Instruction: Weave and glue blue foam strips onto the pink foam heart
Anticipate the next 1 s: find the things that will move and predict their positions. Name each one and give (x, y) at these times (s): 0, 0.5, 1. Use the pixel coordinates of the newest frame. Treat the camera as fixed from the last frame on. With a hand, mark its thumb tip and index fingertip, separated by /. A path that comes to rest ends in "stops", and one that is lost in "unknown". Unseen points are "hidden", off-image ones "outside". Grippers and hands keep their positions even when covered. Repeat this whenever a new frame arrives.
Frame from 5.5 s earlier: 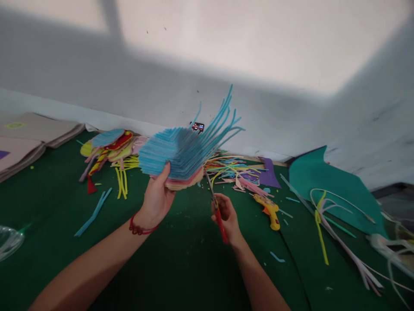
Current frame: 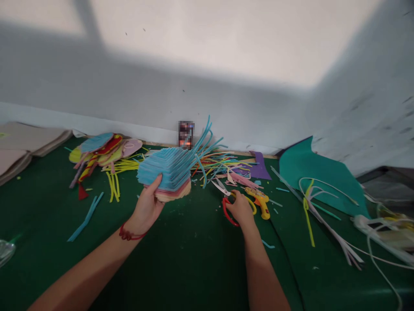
pink foam heart with woven blue strips: (167, 173) (174, 192) (169, 189)
left hand: (162, 173)/(162, 163) (169, 193)/(173, 186) (165, 189)/(168, 182)
right hand: (227, 201)/(230, 190) (215, 199)/(214, 186) (239, 183)/(236, 185)

